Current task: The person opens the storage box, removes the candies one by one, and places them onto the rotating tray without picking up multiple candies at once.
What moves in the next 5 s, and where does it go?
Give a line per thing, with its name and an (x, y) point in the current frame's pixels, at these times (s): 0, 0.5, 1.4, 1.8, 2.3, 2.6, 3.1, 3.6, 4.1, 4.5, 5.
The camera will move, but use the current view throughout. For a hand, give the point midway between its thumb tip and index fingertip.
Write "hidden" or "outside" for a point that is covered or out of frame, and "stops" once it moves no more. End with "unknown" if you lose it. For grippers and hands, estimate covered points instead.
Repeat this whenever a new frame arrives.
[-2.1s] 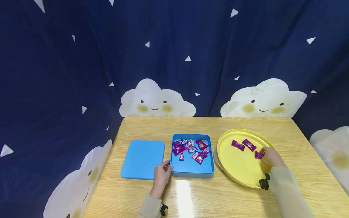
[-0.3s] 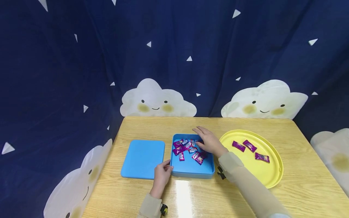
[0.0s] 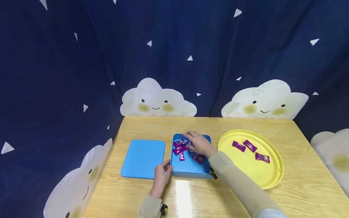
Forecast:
purple wrapped candy: (179, 150) (179, 150) (177, 151) (177, 151) (177, 150) (178, 146) (196, 131) (220, 133) (227, 143) (227, 146) (227, 147)
right hand: (186, 140) (179, 148) (177, 150) (177, 148) (177, 148) (179, 146) (197, 131) (222, 134) (229, 144) (230, 149) (230, 149)

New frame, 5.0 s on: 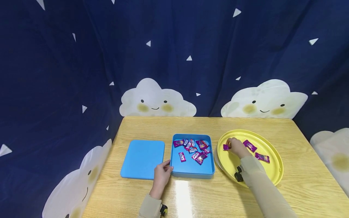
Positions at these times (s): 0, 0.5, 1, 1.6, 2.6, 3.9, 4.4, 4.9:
small pink and white candy: (182, 157) (182, 157) (182, 157) (182, 157) (182, 157) (181, 155) (184, 146) (208, 138)
right hand: (229, 149) (223, 137) (203, 135) (185, 145) (180, 156) (181, 155) (183, 146) (206, 137)

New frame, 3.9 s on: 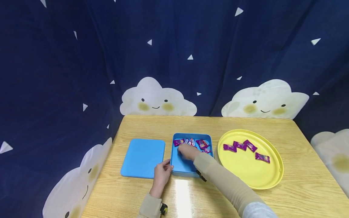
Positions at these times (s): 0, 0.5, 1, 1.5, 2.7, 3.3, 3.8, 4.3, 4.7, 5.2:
small pink and white candy: (181, 154) (184, 145) (209, 137) (237, 144) (249, 158) stops
right hand: (181, 155) (183, 145) (207, 137) (235, 143) (250, 157) (244, 147) (222, 139) (203, 143) (196, 150) (198, 156)

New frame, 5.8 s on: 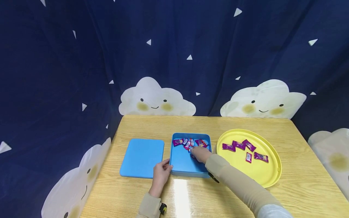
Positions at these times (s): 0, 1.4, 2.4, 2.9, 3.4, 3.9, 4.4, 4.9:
purple wrapped candy: hidden (213, 140) (236, 156) (236, 157) stops
right hand: (195, 157) (215, 141) (238, 157) (238, 157) (236, 153) (218, 140) (199, 143) (193, 151)

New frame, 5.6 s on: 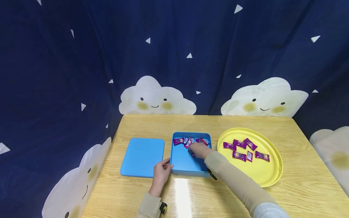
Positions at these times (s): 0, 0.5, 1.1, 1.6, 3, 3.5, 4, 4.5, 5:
small pink and white candy: (194, 154) (194, 154) (193, 150) (204, 141) (224, 155) stops
right hand: (194, 154) (194, 154) (193, 151) (206, 142) (226, 155) (226, 154) (214, 138) (198, 141) (192, 148)

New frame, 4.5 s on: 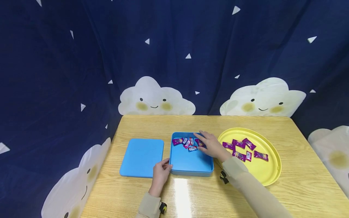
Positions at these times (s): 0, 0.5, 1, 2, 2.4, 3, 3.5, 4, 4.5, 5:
small blue and pink candy: (192, 148) (192, 148) (191, 149) (190, 149) (191, 149) (200, 141) (233, 146) (255, 158) (258, 164) (260, 164)
right hand: (197, 141) (191, 148) (191, 149) (191, 148) (192, 148) (201, 141) (234, 146) (254, 158) (261, 164) (262, 164)

